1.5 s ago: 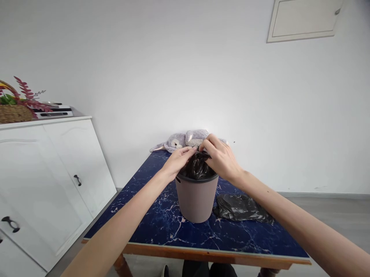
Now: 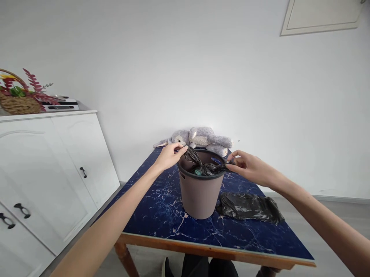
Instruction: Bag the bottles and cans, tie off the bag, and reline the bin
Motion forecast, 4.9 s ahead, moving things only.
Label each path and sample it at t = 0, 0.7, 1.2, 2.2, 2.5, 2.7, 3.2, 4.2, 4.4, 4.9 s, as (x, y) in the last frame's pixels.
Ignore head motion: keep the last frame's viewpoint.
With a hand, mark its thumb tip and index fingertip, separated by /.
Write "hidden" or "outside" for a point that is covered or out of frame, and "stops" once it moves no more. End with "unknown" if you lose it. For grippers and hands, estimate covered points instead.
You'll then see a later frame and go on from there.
dark trash bag with bottles: (202, 167) (203, 162) (226, 135) (239, 168) (238, 170) stops
left hand: (189, 148)/(186, 154) (157, 152)/(164, 152) (169, 192)/(171, 190) (168, 192)/(171, 193) (168, 192)/(171, 193) (167, 192)/(170, 192) (168, 191)/(170, 191) (168, 190)/(171, 191) (169, 190)/(170, 191) (170, 197)/(170, 200)
right hand: (225, 164)/(226, 164) (206, 154)/(206, 157) (255, 107)/(250, 106) (253, 156)/(251, 158) (249, 161)/(248, 162) (252, 163)/(251, 165) (266, 169)/(262, 170) (262, 178)/(262, 174) (266, 180)/(267, 175) (263, 212)/(263, 201)

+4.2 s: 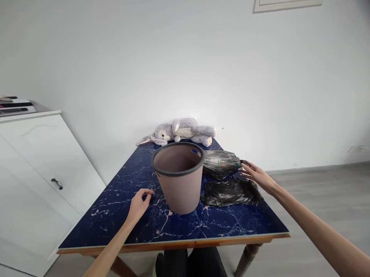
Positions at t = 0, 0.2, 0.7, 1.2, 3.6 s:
black bin liner: (232, 193) (232, 193) (227, 195) (228, 195) outside
left hand: (149, 194)/(153, 194) (149, 194)/(152, 194) (150, 202)/(151, 203) (148, 203)/(151, 204) outside
right hand: (241, 165)/(241, 161) (245, 167)/(246, 162) (244, 198)/(244, 187) (248, 198)/(248, 196) outside

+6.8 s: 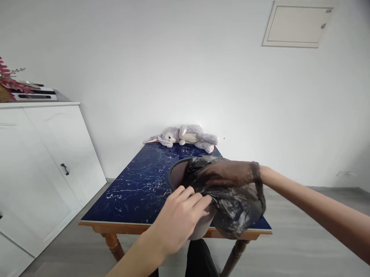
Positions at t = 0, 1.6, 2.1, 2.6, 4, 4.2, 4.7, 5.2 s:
mauve plastic waste bin: (194, 196) (189, 193) hidden hidden (247, 188) stops
black bin liner: (225, 192) (190, 180) hidden hidden (253, 177) stops
left hand: (206, 210)/(210, 205) (161, 173)/(169, 168) (179, 209)/(173, 185) (170, 200)/(169, 189) (147, 194)/(145, 187) stops
right hand: (205, 185)/(196, 183) (193, 157)/(194, 162) unknown

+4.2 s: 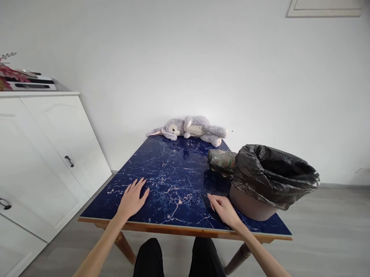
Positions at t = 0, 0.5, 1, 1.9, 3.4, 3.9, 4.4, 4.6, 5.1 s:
dark trash bag with bottles: (223, 162) (223, 162) (223, 162) (223, 162) (193, 171) (187, 176) stops
left hand: (148, 190)/(147, 181) (148, 190)/(147, 181) (148, 190)/(147, 182) (148, 190)/(146, 182) (148, 191)/(147, 183) (176, 201)/(180, 196) (186, 194)/(186, 198) (171, 186)/(171, 190) (168, 192)/(174, 186)
right hand: (208, 194)/(215, 210) (208, 194)/(215, 211) (208, 194)/(215, 210) (217, 172)/(213, 177) (218, 184)/(219, 176) (215, 192)/(210, 187) (203, 191)/(202, 191) (211, 185)/(212, 189) (201, 193)/(199, 185)

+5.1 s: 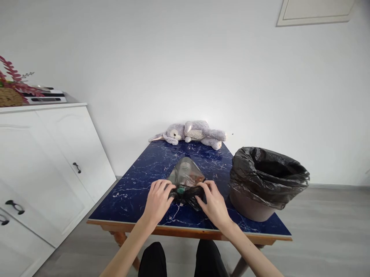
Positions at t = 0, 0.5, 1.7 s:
dark trash bag with bottles: (187, 180) (184, 188) (192, 190)
left hand: (170, 194)/(175, 189) (161, 174)/(166, 183) (183, 208)/(185, 199)
right hand: (200, 195)/(198, 187) (211, 188)/(211, 183) (201, 194)/(204, 195)

